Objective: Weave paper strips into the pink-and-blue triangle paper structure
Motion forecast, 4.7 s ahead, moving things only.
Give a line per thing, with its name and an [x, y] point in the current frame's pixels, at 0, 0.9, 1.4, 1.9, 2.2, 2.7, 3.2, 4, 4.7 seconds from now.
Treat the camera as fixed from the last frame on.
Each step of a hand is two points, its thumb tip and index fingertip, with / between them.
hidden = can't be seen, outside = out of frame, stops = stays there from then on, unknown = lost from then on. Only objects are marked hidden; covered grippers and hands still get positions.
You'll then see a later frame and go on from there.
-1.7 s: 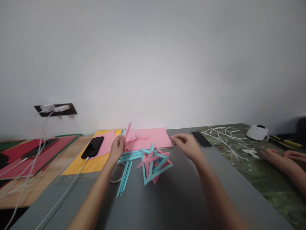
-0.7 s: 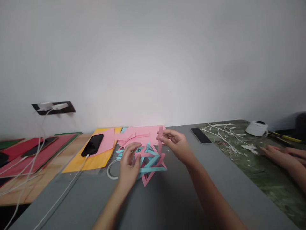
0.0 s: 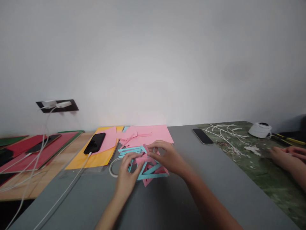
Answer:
pink-and-blue triangle paper structure: [151, 166] [152, 160] [154, 163] [158, 164] stops
left hand: [142, 162]/[142, 156] [147, 156]/[146, 152] [155, 146]/[159, 144] [157, 147]/[161, 142] [157, 148]/[160, 143] [157, 148]/[160, 142] [156, 147]/[158, 143] stops
right hand: [148, 153]/[145, 150] [154, 150]/[157, 151] [160, 150]/[160, 147] [158, 148]/[153, 144] [159, 147]/[157, 146] [160, 146]/[160, 146] [160, 145]/[158, 144] [158, 145]/[156, 146] [158, 145]/[157, 147]

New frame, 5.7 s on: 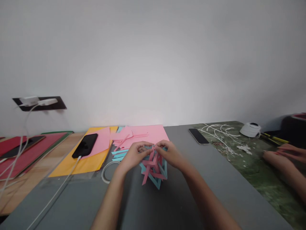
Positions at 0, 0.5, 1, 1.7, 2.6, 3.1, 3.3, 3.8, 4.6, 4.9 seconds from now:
right hand: [156, 147]/[155, 149] [157, 148]/[155, 150] [157, 149]/[156, 151] [157, 149]/[156, 151] [157, 149]/[156, 153] [156, 149]/[154, 151] [157, 150]/[155, 150] [156, 148]/[158, 146] [156, 149]/[157, 145] [156, 147]/[161, 143]

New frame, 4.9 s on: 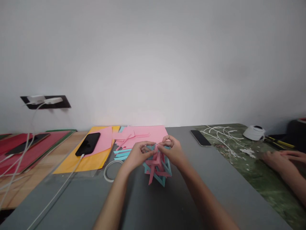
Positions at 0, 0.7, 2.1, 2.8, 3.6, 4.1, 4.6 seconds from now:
pink-and-blue triangle paper structure: [157, 165] [158, 164] [159, 163] [158, 160] stops
left hand: [159, 152]/[157, 146] [158, 148]/[152, 145] [160, 149]/[157, 146] [154, 142]/[153, 147] [158, 143]/[155, 151] stops

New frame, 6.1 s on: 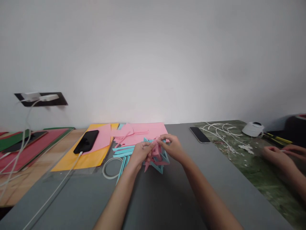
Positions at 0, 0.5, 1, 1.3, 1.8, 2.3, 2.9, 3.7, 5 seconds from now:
left hand: [157, 142]/[153, 151] [157, 142]/[153, 151] [157, 143]/[153, 150] [157, 143]/[153, 144] [154, 141]/[154, 142] [153, 140]/[153, 143] [155, 140]/[155, 140] [159, 146]/[156, 146] [153, 149]/[148, 146]

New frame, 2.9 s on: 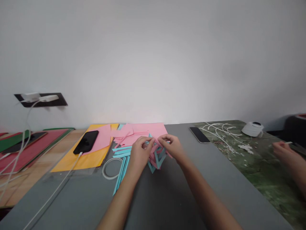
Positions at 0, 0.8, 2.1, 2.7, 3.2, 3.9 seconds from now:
pink-and-blue triangle paper structure: [156, 155] [159, 156] [160, 153] [163, 154] [163, 154] [157, 160]
left hand: [154, 141]/[154, 140] [158, 147]/[156, 147] [153, 149]/[148, 146] [158, 155]/[158, 158] [152, 156]/[154, 156] [157, 146]/[157, 145]
right hand: [159, 139]/[158, 141] [160, 143]/[160, 148] [162, 139]/[160, 140] [165, 138]/[162, 140] [164, 142]/[163, 141] [160, 143]/[156, 142]

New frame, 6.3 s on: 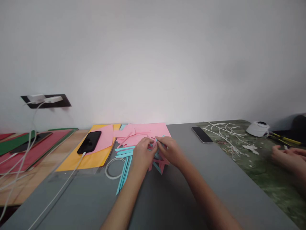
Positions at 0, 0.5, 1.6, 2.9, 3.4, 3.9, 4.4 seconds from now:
right hand: [158, 143]/[153, 139] [158, 142]/[154, 139] [159, 143]/[155, 140] [160, 142]/[158, 144] stops

